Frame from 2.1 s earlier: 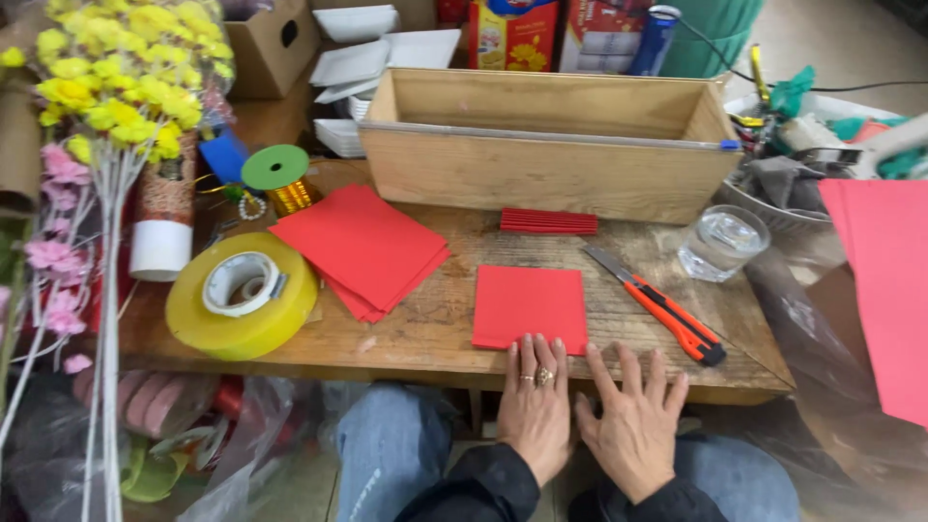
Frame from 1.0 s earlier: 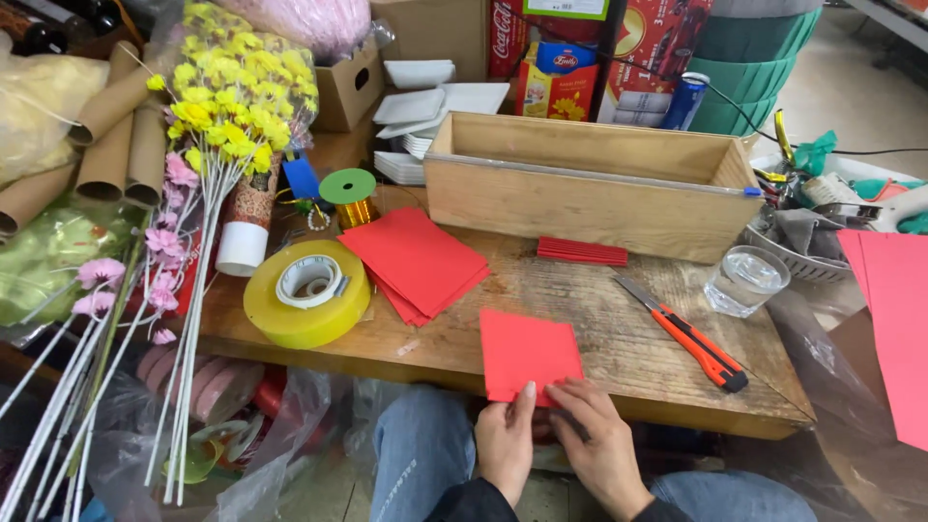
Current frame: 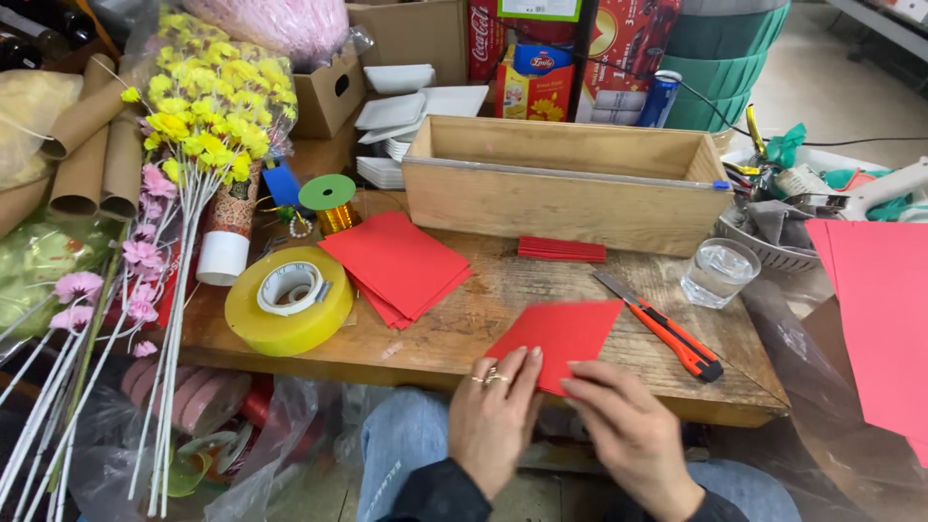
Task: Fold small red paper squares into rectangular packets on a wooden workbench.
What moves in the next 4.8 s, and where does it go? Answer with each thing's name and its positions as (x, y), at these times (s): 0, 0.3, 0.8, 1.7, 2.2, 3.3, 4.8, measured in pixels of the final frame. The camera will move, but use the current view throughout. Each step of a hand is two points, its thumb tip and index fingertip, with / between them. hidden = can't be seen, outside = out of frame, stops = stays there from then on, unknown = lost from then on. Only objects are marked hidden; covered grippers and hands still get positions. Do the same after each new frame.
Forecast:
red paper sheet with folded edge: (558, 341) (557, 358) (534, 326) (534, 322) (535, 324) (536, 324) (509, 340)
left hand: (540, 391)/(535, 351) (518, 385)/(521, 362) (511, 362)/(521, 345) (516, 355)/(515, 361) (519, 358)/(518, 364) (528, 410)/(523, 351) (498, 378)/(508, 385)
right hand: (575, 403)/(566, 383) (603, 404)/(601, 383) (556, 368)/(552, 356) (555, 352)/(556, 346) (556, 358)/(556, 350) (553, 398)/(552, 347) (564, 420)/(555, 376)

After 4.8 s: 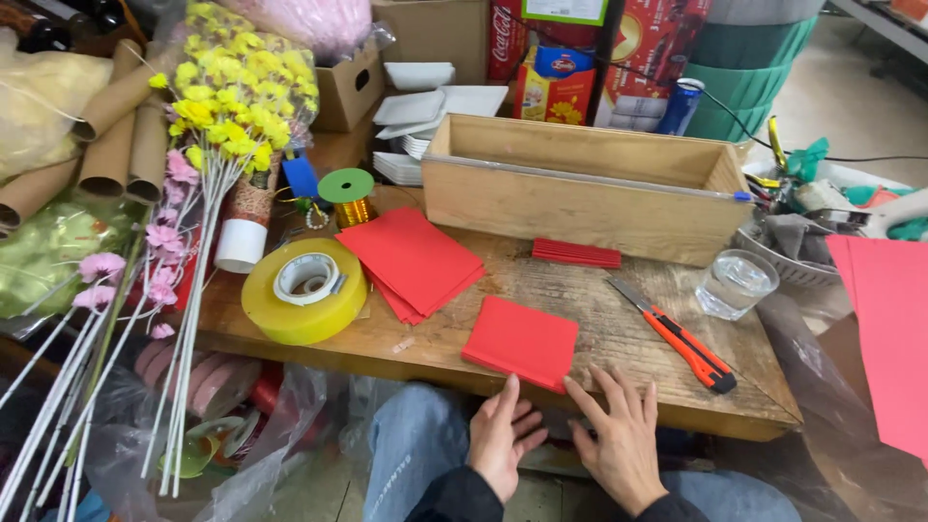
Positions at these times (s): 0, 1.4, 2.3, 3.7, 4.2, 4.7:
red paper sheet with folded edge: (522, 342) (515, 342) (550, 325) stops
left hand: (511, 380)/(518, 387) (530, 362)/(527, 378) (523, 342)/(525, 347) (528, 355)/(530, 353) (529, 359)/(530, 360) (537, 373)/(530, 348)
right hand: (573, 425)/(567, 380) (560, 409)/(546, 378) (584, 353)/(580, 339) (578, 353)/(577, 347) stops

